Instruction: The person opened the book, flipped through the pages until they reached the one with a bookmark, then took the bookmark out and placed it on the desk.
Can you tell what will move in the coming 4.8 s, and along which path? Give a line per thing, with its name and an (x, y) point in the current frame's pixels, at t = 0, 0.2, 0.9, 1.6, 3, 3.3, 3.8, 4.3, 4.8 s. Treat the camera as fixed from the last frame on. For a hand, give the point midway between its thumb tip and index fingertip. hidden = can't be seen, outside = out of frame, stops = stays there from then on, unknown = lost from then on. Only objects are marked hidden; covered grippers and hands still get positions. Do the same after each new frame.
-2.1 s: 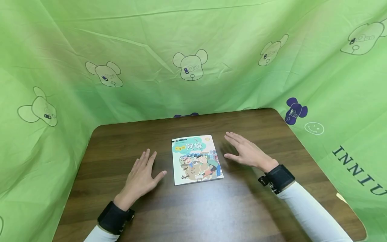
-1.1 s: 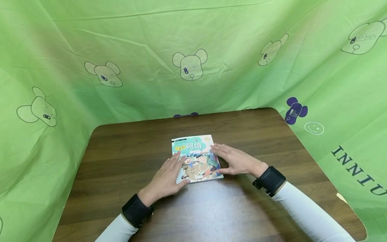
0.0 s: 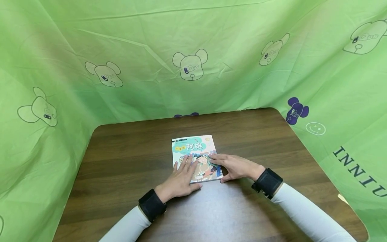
illustrated children's book: (197, 159) (196, 158) (196, 158) (196, 158) (195, 158) (194, 158) (193, 157) (191, 157) (187, 156)
right hand: (220, 173) (219, 173) (216, 167) (215, 163) (216, 169) stops

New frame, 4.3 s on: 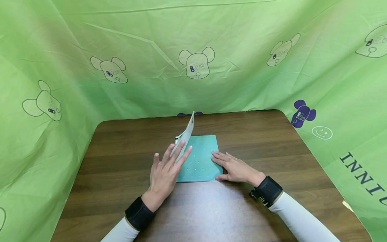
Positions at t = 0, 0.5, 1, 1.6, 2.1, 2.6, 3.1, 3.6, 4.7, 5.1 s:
illustrated children's book: (194, 157) (190, 156) (177, 157) stops
left hand: (185, 156) (179, 160) (168, 163) (174, 173) (174, 174) (178, 177) (181, 176) (183, 176) (187, 173) (185, 172)

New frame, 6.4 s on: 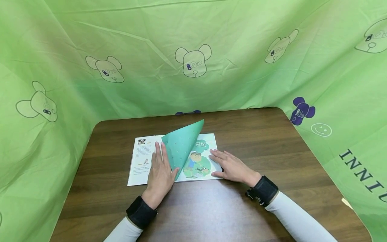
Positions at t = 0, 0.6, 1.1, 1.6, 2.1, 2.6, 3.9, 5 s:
left hand: (174, 157) (182, 160) (182, 165) (181, 167) (176, 169) (174, 172) (178, 173) (183, 172)

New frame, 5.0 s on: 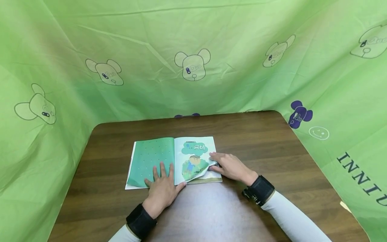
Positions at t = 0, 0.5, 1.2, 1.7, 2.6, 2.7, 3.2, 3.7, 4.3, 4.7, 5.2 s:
left hand: (182, 175) (183, 175) (183, 174) (181, 173) (179, 172) (178, 173) (171, 167) (163, 162) (166, 165) (171, 169) (175, 175)
right hand: (214, 164) (214, 161) (214, 158) (217, 151) (214, 168) (214, 168) unknown

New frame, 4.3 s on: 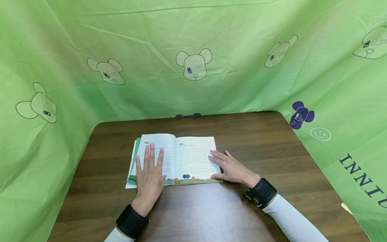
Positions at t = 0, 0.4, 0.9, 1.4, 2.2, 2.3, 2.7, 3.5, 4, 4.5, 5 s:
left hand: (166, 165) (171, 168) (176, 174) unknown

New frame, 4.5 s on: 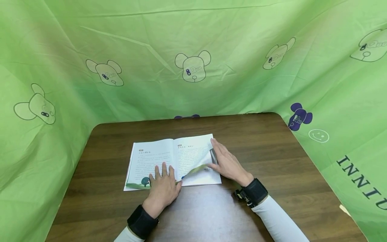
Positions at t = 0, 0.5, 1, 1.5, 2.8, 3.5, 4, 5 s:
left hand: (179, 176) (178, 174) (178, 173) (172, 166) (172, 165) (179, 174) (181, 175) (184, 177)

